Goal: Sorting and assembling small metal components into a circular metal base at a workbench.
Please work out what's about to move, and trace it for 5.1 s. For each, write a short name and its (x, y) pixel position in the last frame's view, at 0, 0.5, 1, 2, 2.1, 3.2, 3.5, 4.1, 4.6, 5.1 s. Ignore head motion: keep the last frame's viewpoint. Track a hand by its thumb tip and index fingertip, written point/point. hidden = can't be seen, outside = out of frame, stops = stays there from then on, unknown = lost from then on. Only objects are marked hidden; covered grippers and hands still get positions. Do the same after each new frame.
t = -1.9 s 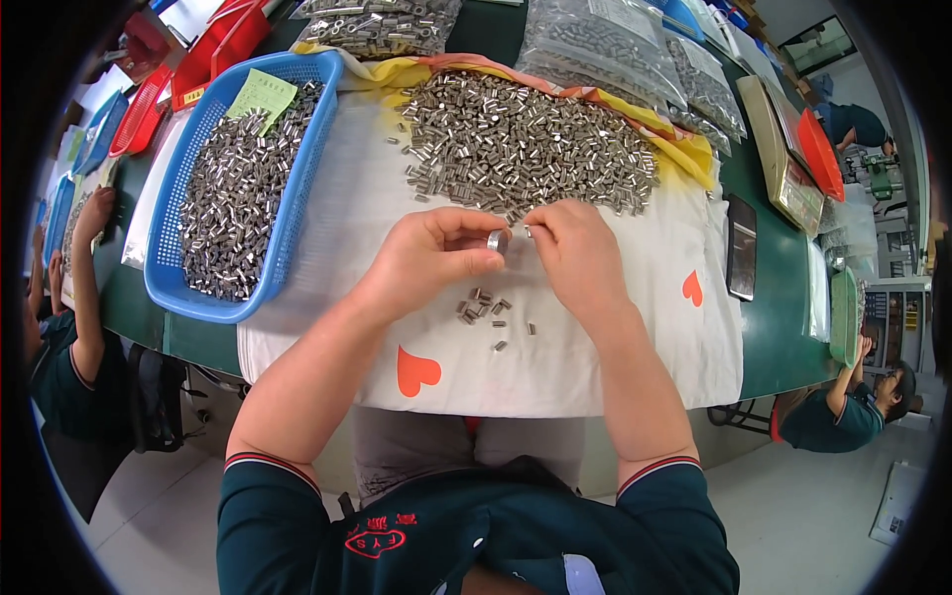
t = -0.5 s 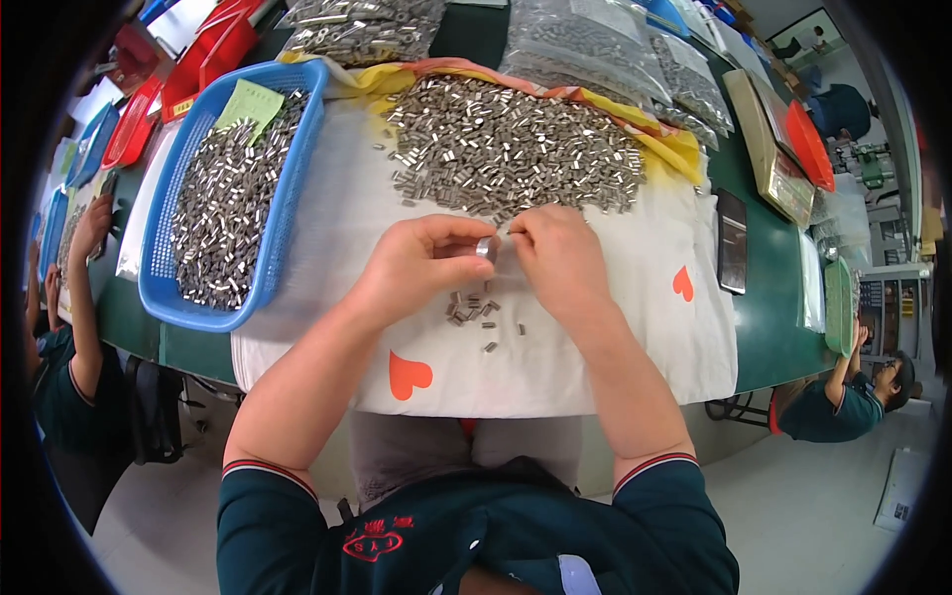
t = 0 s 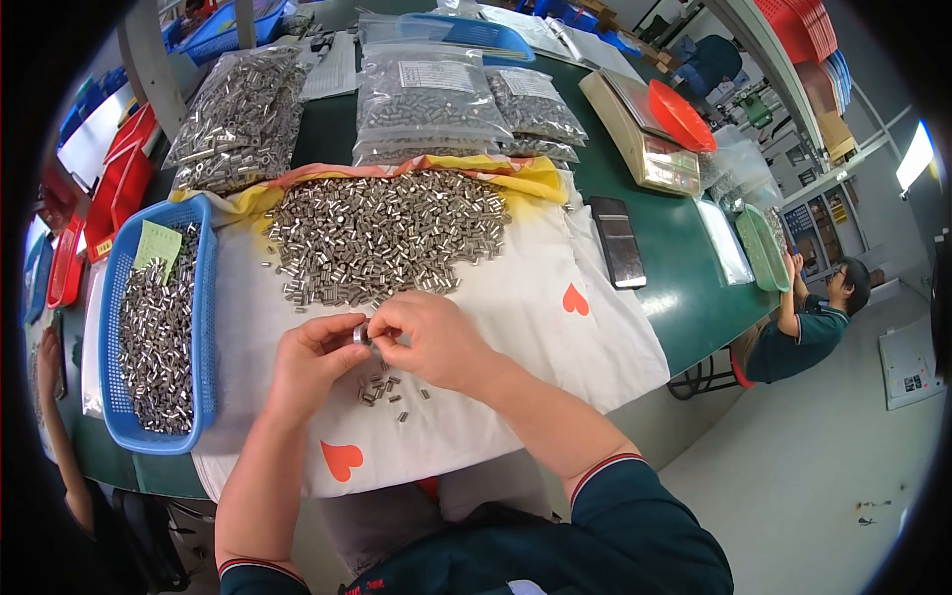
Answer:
round steel ring gauge: (361, 335) (360, 334) (359, 343) (372, 326) (372, 328) (403, 363) (382, 335) (377, 328) (387, 340) (373, 324)
small metal cylinder: hidden hidden hidden hidden hidden hidden (396, 313) (381, 330) hidden hidden
left hand: (363, 350)/(361, 318) (363, 349)/(362, 318) (365, 354)/(367, 323) (371, 342)/(368, 312) (372, 343)/(370, 312) (401, 386)/(403, 351) (385, 353)/(386, 323) (379, 345)/(376, 315) (387, 357)/(387, 328) (376, 344)/(373, 310)
right hand: (383, 340)/(382, 333) (379, 344)/(384, 338) (385, 342)/(381, 334) (393, 332)/(387, 328) (393, 332)/(386, 326) (392, 310)/(389, 301) (402, 310)/(399, 302) (390, 334)/(392, 325) (415, 300)/(414, 294) (410, 311)/(409, 305)

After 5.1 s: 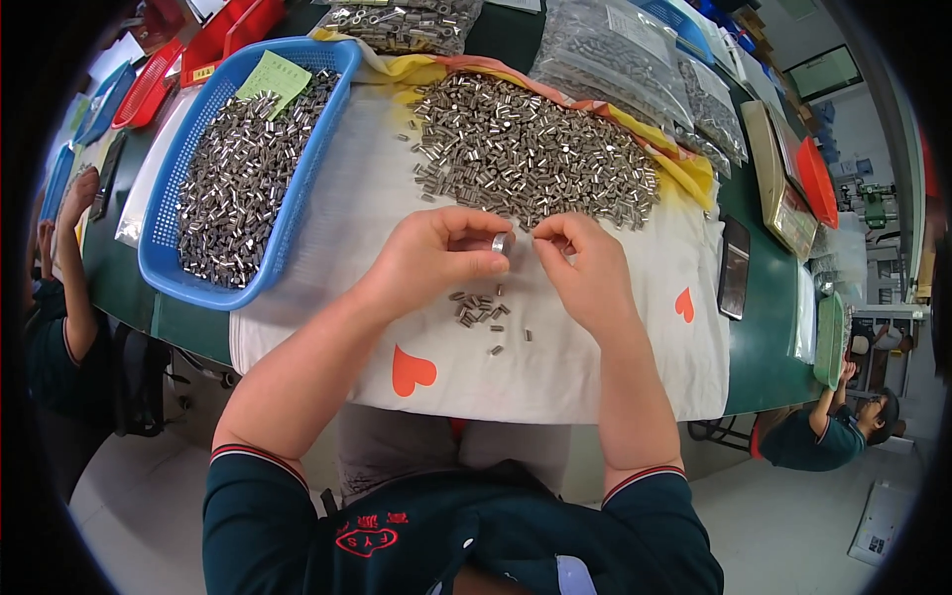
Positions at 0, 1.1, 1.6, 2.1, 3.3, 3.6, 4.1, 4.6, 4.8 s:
round steel ring gauge: (501, 242) (509, 259) (509, 263) (507, 252) (526, 257) (524, 228) (534, 230) (527, 235) (534, 250)
small metal cylinder: hidden (538, 225) (528, 240) (516, 256) hidden hidden hidden hidden hidden
left hand: (499, 264)/(505, 229) (507, 284)/(513, 250) (507, 283)/(520, 255) (506, 267)/(514, 238) (525, 283)/(532, 252) (521, 249)/(523, 218) (524, 253)/(524, 220) (520, 258)/(523, 225) (528, 272)/(536, 238)
right hand: (542, 245)/(543, 239) (538, 237)/(541, 226) (529, 236)/(531, 231) (524, 266)/(525, 259) (537, 227)/(537, 216) (543, 242)/(542, 234) (542, 245)/(542, 241) (544, 249)/(546, 242) (549, 255)/(551, 244)

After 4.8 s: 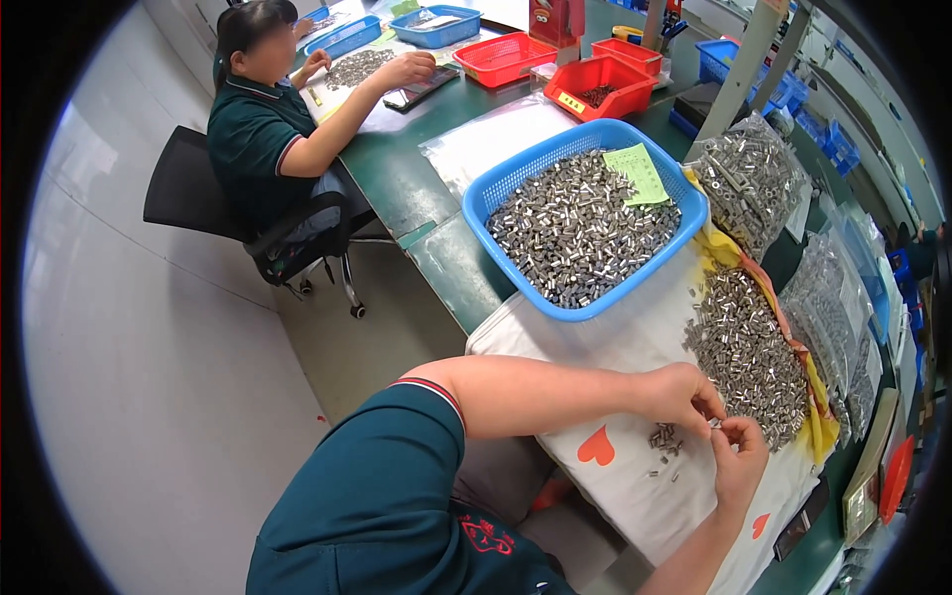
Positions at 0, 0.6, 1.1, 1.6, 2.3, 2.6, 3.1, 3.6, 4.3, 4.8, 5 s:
round steel ring gauge: (714, 424) (697, 451) (715, 399) (703, 405) (701, 409) (704, 419) (693, 434) (700, 413) (667, 378) (661, 380) (683, 421)
small metal cylinder: hidden hidden (723, 410) (720, 420) (704, 415) (707, 426) hidden hidden hidden hidden hidden
left hand: (703, 435)/(719, 416) (682, 474)/(703, 457) (709, 402)/(717, 393) (695, 416)/(714, 397) (694, 419)/(709, 401) (695, 429)/(711, 409) (679, 446)/(700, 429) (691, 425)/(708, 407) (661, 393)/(681, 373) (660, 389)/(683, 370) (672, 429)/(693, 411)
right hand: (715, 433)/(722, 427) (736, 429)/(737, 424) (729, 419)/(732, 416) (721, 429)/(724, 429) (708, 423)/(713, 418) (713, 431)/(716, 427) (720, 418)/(725, 417) (719, 423)/(722, 421) (690, 407)/(694, 409) (691, 411)/(698, 406) (715, 433)/(724, 423)

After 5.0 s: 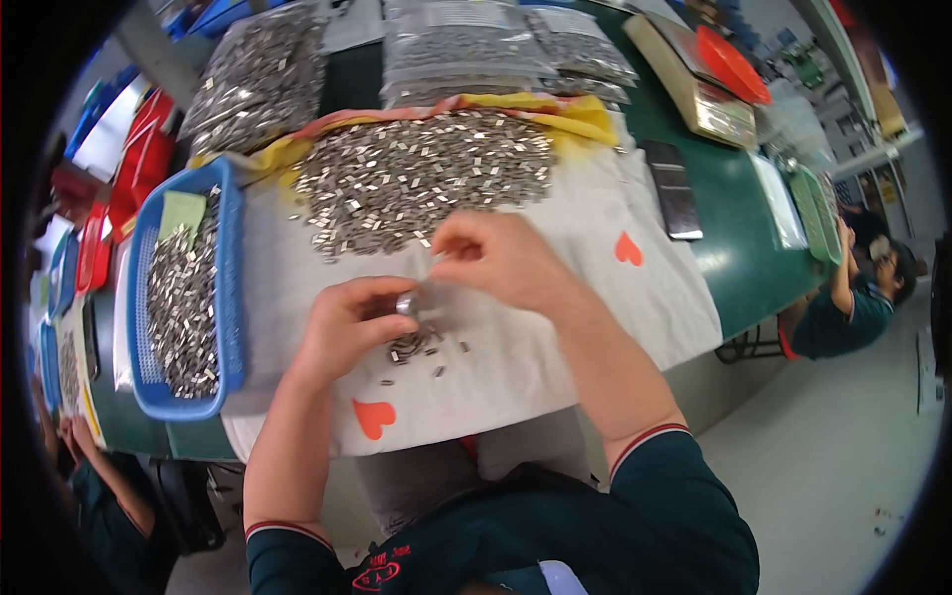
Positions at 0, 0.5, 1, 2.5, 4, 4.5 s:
round steel ring gauge: (406, 305) (397, 292) (396, 283) (399, 281) (405, 292) (410, 293)
small metal cylinder: hidden (440, 248) (402, 284) hidden hidden hidden
left hand: (405, 324)/(406, 284) (402, 312)/(401, 275) (397, 302)/(395, 264) (400, 298)/(397, 263) (409, 309)/(409, 275) (414, 311)/(413, 276)
right hand: (435, 279)/(437, 258) (452, 253)/(454, 249) (415, 289)/(412, 279) (417, 283)/(414, 276) (420, 292)/(421, 287) (427, 278)/(426, 272)

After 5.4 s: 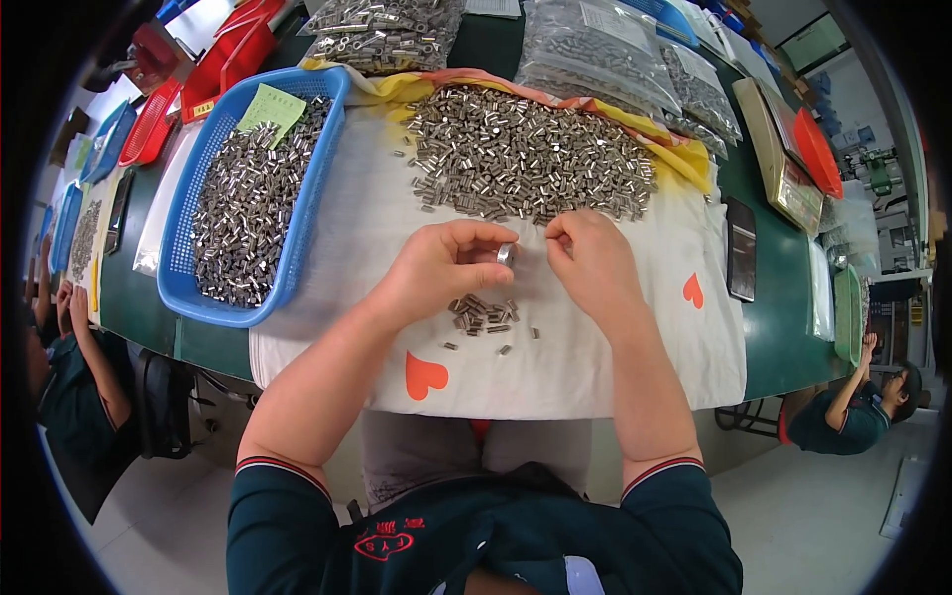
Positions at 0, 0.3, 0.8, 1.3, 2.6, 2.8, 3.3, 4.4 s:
round steel ring gauge: (506, 254) (506, 253) (508, 262) (513, 271) (504, 251) (515, 277) (505, 248) (508, 271)
small metal cylinder: (544, 235) (514, 257) (515, 263) hidden hidden hidden hidden hidden
small metal cylinder: hidden hidden hidden (534, 231) (509, 257) hidden hidden hidden
left hand: (506, 274)/(513, 242) (504, 269)/(510, 237) (511, 282)/(514, 249) (511, 292)/(518, 261) (501, 271)/(504, 240) (512, 294)/(517, 260) (503, 268)/(508, 236) (510, 291)/(516, 257)
right hand: (554, 243)/(554, 236) (526, 262)/(525, 253) (531, 263)/(529, 253) (547, 234)/(550, 230) (527, 262)/(528, 252) (545, 256)/(544, 244) (534, 255)/(533, 245) (531, 266)/(535, 256)

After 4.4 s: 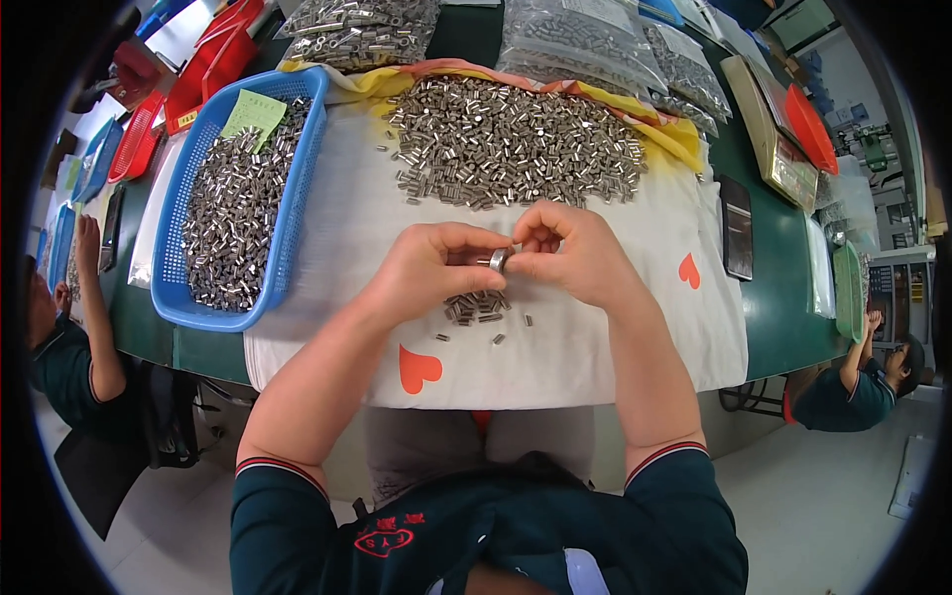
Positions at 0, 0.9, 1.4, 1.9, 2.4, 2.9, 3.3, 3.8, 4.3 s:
round steel ring gauge: (498, 260) (493, 242) (490, 242) (507, 268) (496, 248) (493, 240) (510, 267) (497, 240) (490, 236)
small metal cylinder: hidden hidden hidden hidden hidden hidden hidden (519, 218) (497, 241)
left hand: (501, 281)/(506, 246) (492, 258)/(496, 225) (491, 259)/(492, 227) (504, 286)/(508, 252) (496, 263)/(501, 231) (493, 260)/(494, 227) (508, 287)/(510, 253) (497, 264)/(501, 229) (488, 256)/(490, 221)
right hand: (521, 254)/(524, 244) (516, 254)/(513, 245) (511, 254)/(513, 251) (530, 242)/(530, 234) (534, 225)/(535, 220) (510, 251)/(512, 244) (532, 238)/(533, 223) (525, 225)/(525, 219) (508, 247)/(511, 241)

